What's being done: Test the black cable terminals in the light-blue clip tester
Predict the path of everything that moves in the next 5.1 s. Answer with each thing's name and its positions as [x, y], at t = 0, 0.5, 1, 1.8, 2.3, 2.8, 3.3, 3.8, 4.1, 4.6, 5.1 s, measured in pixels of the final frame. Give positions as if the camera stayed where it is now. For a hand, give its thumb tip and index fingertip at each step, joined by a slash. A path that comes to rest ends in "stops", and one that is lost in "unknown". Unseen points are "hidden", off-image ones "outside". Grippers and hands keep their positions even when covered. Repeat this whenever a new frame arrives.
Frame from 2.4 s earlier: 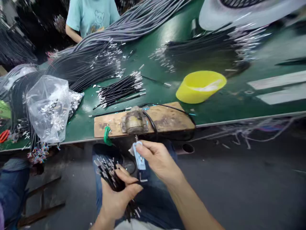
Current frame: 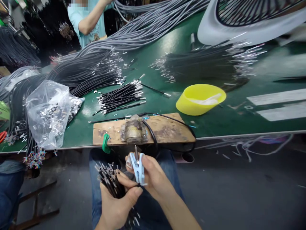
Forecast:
bundle of short black cables: [117, 189] [115, 194] [121, 194] [129, 202] [125, 203] [123, 203] [120, 200] [114, 197] [115, 197] [118, 201] [117, 197]
left hand: [139, 185]/[139, 191] [123, 176]/[125, 176] [124, 178]/[129, 180] [141, 198]/[145, 209] [135, 190]/[135, 196] [133, 192]/[134, 200] [138, 193]/[136, 197] [136, 194]/[133, 195] [130, 193]/[127, 199] [128, 190]/[126, 195] [139, 196]/[134, 197]
right hand: [139, 153]/[129, 158] [135, 186]/[129, 190] [135, 185]/[132, 185] [133, 183]/[133, 190] [139, 182]/[137, 190] [137, 187]/[137, 189] [142, 186]/[138, 189] [141, 157]/[125, 163] [142, 192]/[130, 183] [139, 186]/[140, 192] [141, 182]/[138, 186]

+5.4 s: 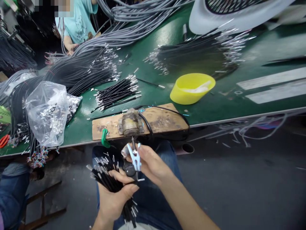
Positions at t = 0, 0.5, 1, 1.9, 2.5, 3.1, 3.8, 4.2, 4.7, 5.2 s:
bundle of short black cables: [115, 187] [117, 182] [123, 190] [121, 188] [121, 187] [118, 180] [123, 187] [123, 187] [123, 188] [119, 185]
left hand: [136, 183]/[131, 184] [136, 179]/[131, 179] [138, 190]/[138, 190] [133, 181]/[132, 188] [140, 183]/[137, 185] [137, 175]/[136, 178] [136, 182]/[134, 187] [132, 178]/[133, 183] [137, 183]/[132, 187] [140, 183]/[137, 187]
right hand: [137, 147]/[127, 154] [144, 145]/[129, 151] [129, 179]/[128, 180] [137, 174]/[138, 179] [140, 165]/[134, 167] [136, 143]/[129, 153] [132, 173]/[134, 179] [137, 170]/[131, 176] [140, 171]/[140, 178] [141, 161]/[136, 166]

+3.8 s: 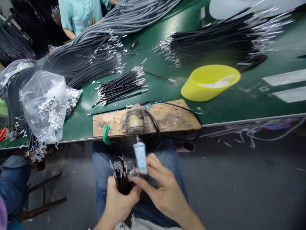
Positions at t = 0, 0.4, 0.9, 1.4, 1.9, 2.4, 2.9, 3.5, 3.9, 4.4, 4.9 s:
bundle of short black cables: [123, 187] [124, 186] [124, 188] [120, 185] [118, 182] [117, 185] [125, 188] [124, 189] [127, 190] [123, 189] [121, 187]
left hand: [138, 182]/[136, 186] [134, 179]/[134, 182] [139, 184]/[133, 186] [143, 184]/[139, 188] [139, 175]/[137, 182] [141, 183]/[136, 184] [141, 184]/[136, 186] [133, 177]/[133, 183] [141, 181]/[136, 187] [136, 179]/[133, 182] [137, 180]/[133, 180]
right hand: [134, 173]/[137, 180] [140, 171]/[134, 177] [144, 172]/[143, 179] [145, 162]/[139, 166] [137, 143]/[131, 147] [150, 147]/[149, 159] [134, 174]/[136, 185] [140, 173]/[136, 177] [144, 173]/[143, 181] [147, 173]/[144, 173] [144, 170]/[145, 177]

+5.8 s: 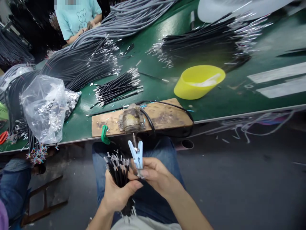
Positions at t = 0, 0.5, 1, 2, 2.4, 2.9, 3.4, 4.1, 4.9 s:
bundle of short black cables: [121, 181] [118, 177] [120, 178] [115, 181] [118, 176] [121, 183] [120, 185] [122, 184] [115, 182]
left hand: [140, 182]/[137, 185] [137, 173]/[137, 176] [138, 173]/[138, 178] [135, 178]/[135, 180] [136, 171]/[139, 176] [134, 176]/[138, 181] [130, 175]/[130, 178] [138, 179]/[130, 182] [136, 177]/[133, 181]
right hand: [141, 169]/[137, 173] [137, 141]/[126, 149] [140, 141]/[123, 146] [142, 142]/[126, 150] [139, 139]/[125, 149] [135, 166]/[137, 169] [136, 169]/[134, 178] [138, 168]/[139, 176] [136, 144]/[128, 151]

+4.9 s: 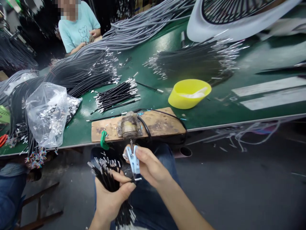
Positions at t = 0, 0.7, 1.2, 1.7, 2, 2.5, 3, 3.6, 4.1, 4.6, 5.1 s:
bundle of short black cables: [114, 187] [116, 188] [120, 191] [120, 191] [120, 192] [121, 191] [117, 188] [119, 190] [114, 187] [117, 182] [117, 189]
left hand: [133, 182]/[131, 186] [135, 183]/[134, 183] [136, 185]/[134, 191] [132, 180]/[134, 188] [131, 181]/[133, 194] [136, 182]/[133, 188] [133, 180]/[132, 187] [126, 174]/[128, 185] [137, 187]/[132, 190] [136, 176]/[134, 181] [136, 187]/[134, 193]
right hand: [133, 149]/[126, 156] [144, 153]/[149, 167] [132, 174]/[135, 183] [135, 175]/[131, 178] [138, 178]/[135, 178] [142, 177]/[139, 181] [139, 166]/[135, 171] [132, 179]/[131, 176] [137, 162]/[134, 169] [137, 144]/[123, 153] [147, 175]/[143, 174]

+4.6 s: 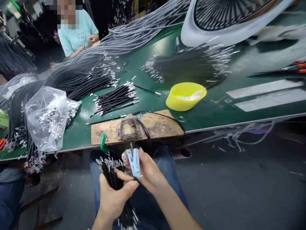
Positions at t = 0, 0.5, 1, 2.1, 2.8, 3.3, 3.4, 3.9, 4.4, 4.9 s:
bundle of short black cables: [118, 187] [119, 193] [116, 193] [117, 193] [123, 197] [124, 198] [125, 197] [124, 197] [116, 193] [118, 186]
left hand: [137, 180]/[135, 184] [137, 190]/[135, 197] [139, 193]/[136, 197] [130, 183]/[132, 176] [131, 182]/[131, 190] [130, 182]/[133, 193] [131, 183]/[135, 195] [132, 180]/[137, 193] [134, 189]/[135, 193] [133, 178]/[136, 186]
right hand: [137, 147]/[123, 156] [148, 178]/[144, 178] [140, 176]/[135, 181] [145, 167]/[146, 171] [136, 178]/[135, 187] [135, 183]/[133, 182] [135, 180]/[134, 185] [140, 179]/[135, 184] [139, 157]/[134, 164] [138, 149]/[126, 157]

